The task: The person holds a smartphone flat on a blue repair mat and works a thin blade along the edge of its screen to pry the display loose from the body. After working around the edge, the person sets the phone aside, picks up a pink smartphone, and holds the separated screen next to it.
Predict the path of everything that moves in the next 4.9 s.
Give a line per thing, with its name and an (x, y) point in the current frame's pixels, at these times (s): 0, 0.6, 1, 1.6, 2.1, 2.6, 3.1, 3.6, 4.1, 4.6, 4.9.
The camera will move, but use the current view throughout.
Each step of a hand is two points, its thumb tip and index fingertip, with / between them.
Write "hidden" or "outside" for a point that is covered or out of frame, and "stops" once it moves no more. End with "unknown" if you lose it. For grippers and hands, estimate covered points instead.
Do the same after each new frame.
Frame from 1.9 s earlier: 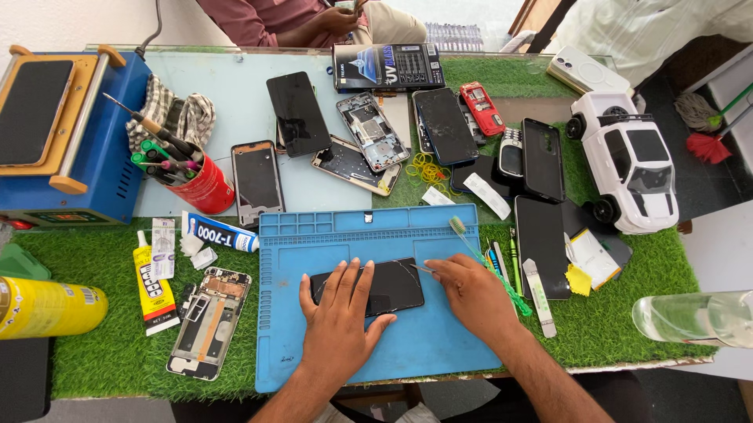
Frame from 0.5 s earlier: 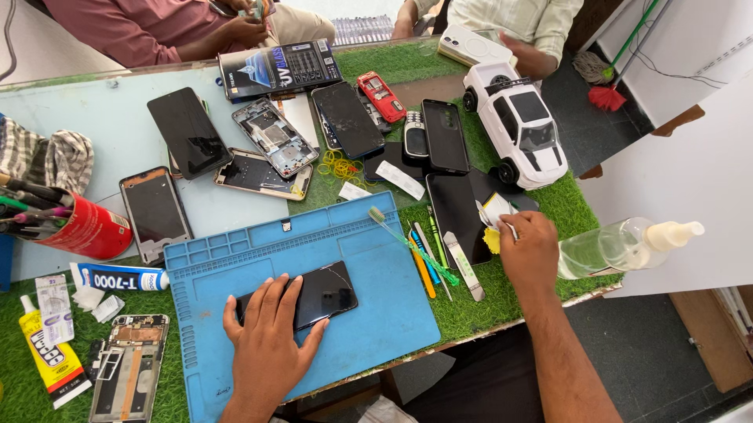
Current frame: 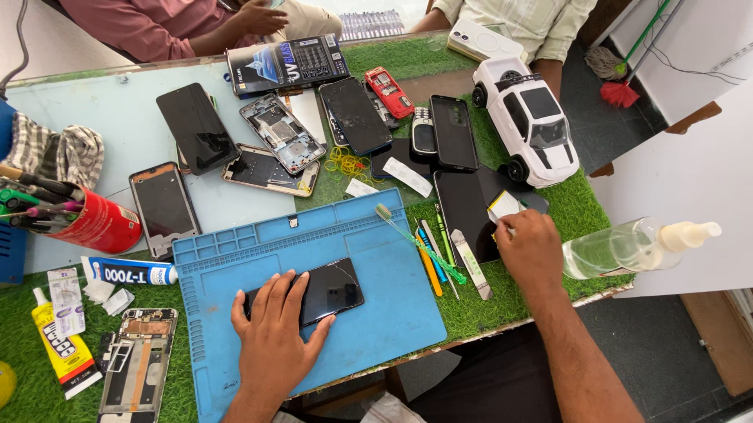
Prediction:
slim metal tweezers: (512, 231) (527, 261) stops
small thin blade: hidden (354, 309) (343, 312) (342, 316) (344, 315) (345, 314) (341, 318) (341, 316) (342, 316) (324, 298) (315, 297)
black smartphone with cracked screen: (305, 295) (280, 328) (274, 328) (277, 329) (278, 330) (276, 331) (277, 333) (274, 330) (270, 334) stops
left hand: (330, 323)/(302, 282) (309, 358)/(278, 312) (303, 353)/(273, 309) (305, 353)/(281, 313) (306, 353)/(283, 313) (304, 356)/(281, 316) (305, 358)/(282, 316) (304, 354)/(280, 314) (299, 358)/(275, 317) stops
right hand: (500, 225)/(505, 223) (368, 315)/(362, 306) (353, 316)/(349, 306) (353, 321)/(345, 310) (352, 320)/(350, 315) (352, 318)/(349, 313) (351, 322)/(347, 315) (348, 319)/(346, 317) (348, 323)/(344, 315) (332, 302)/(331, 294) (323, 301)/(322, 292)

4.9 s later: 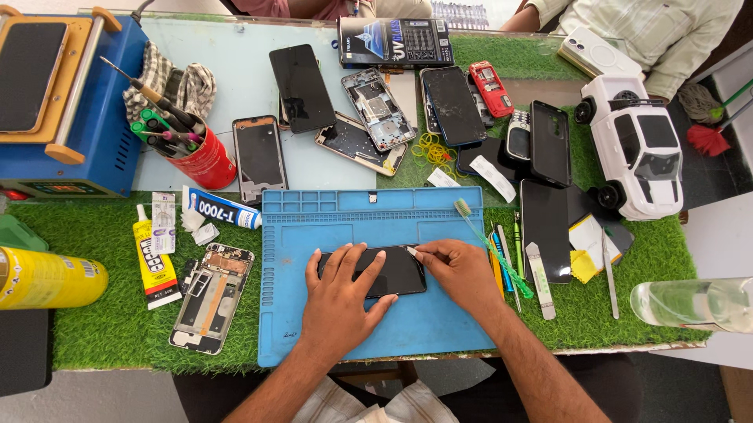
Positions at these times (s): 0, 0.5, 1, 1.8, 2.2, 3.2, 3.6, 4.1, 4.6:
small thin blade: (413, 250) (402, 238) (385, 203) (396, 206) (410, 229) (416, 260) (413, 257) (414, 259) (417, 262)
black smartphone with cracked screen: (371, 273) (368, 271) (355, 270) (359, 275) (359, 277) (376, 281) stops
left hand: (393, 301)/(380, 256) (389, 302)/(376, 256) (376, 298)/(363, 253) (380, 304)/(367, 259) (380, 307)/(366, 256) (401, 310)/(387, 258) (399, 308)/(385, 258) (398, 307)/(384, 257) (398, 311)/(383, 262)
right hand: (422, 255)/(420, 248) (411, 242)/(411, 235) (393, 212)/(394, 204) (404, 213)/(404, 208) (423, 235)/(425, 231) (428, 265)/(419, 257) stops

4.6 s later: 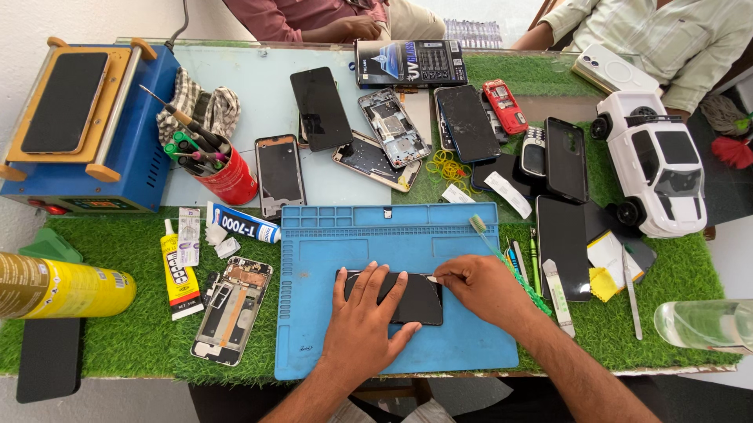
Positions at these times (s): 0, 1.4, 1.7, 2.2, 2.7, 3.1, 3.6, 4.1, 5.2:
left hand: (415, 327)/(401, 278) (417, 329)/(402, 279) (416, 330)/(402, 280) (418, 332)/(403, 282) (417, 330)/(402, 281) (382, 320)/(357, 279) (405, 317)/(378, 284) (413, 322)/(389, 279) (404, 320)/(379, 270)
right hand: (444, 279)/(438, 275) (442, 274)/(447, 275) (446, 271)/(449, 277) (450, 284)/(452, 286) (451, 285)/(441, 280) (454, 291)/(446, 286) (462, 290)/(453, 285) (463, 290)/(455, 285) (445, 273)/(435, 271)

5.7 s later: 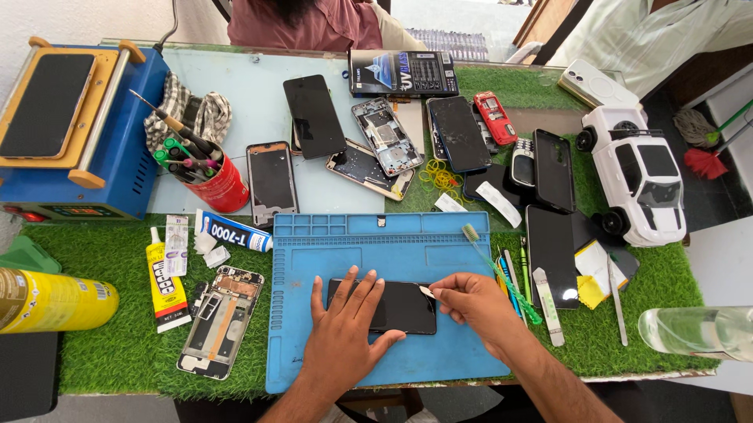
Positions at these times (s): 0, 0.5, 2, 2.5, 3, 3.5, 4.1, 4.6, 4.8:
right hand: (438, 293)/(432, 295) (445, 291)/(437, 289) (444, 298)/(440, 290) (445, 288)/(437, 285) (440, 275)/(432, 276) (445, 280)/(437, 279) (447, 291)/(441, 287) (441, 276)/(433, 277) (436, 272)/(431, 274)

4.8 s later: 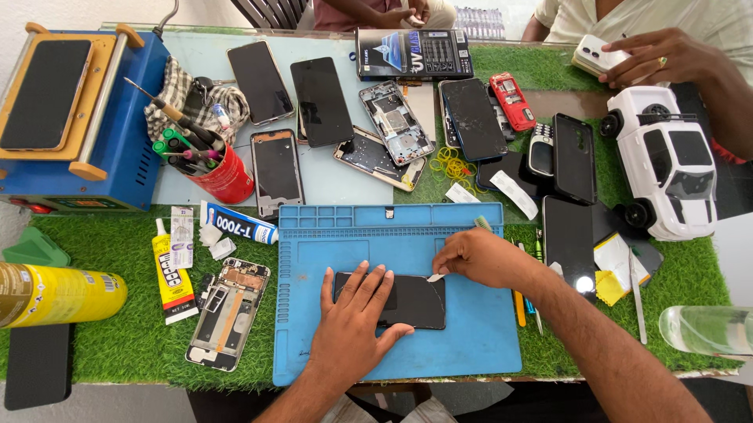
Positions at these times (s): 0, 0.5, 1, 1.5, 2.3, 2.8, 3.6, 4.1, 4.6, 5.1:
small thin blade: (435, 277) (437, 280) (441, 294) (435, 290) (431, 292) (438, 293) (438, 291) (437, 296) (440, 286) (434, 275)
left hand: (412, 331)/(387, 277) (415, 335)/(390, 280) (412, 342)/(388, 285) (409, 339)/(383, 284) (406, 339)/(381, 284) (410, 346)/(387, 287) (416, 342)/(392, 284) (415, 347)/(391, 287) (409, 336)/(386, 279) (409, 329)/(386, 273)
right hand: (444, 271)/(437, 272) (450, 275)/(441, 276) (450, 307)/(446, 294) (448, 297)/(445, 290) (440, 293)/(439, 298) (452, 298)/(447, 294) (447, 297)/(445, 302) (444, 299)/(443, 305) (453, 292)/(447, 289) (444, 270)/(442, 266)

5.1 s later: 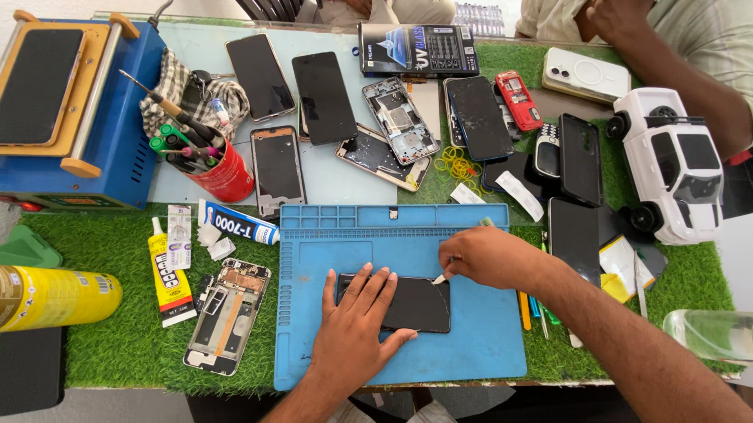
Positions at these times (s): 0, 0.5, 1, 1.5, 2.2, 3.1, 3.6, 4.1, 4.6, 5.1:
right hand: (450, 275)/(447, 271) (444, 273)/(447, 270) (448, 279)/(453, 278) (458, 291)/(461, 283) (449, 280)/(453, 281) (446, 283)/(444, 281) (448, 284)/(443, 282) (449, 274)/(445, 278) (446, 273)/(442, 279) (457, 308)/(444, 291)

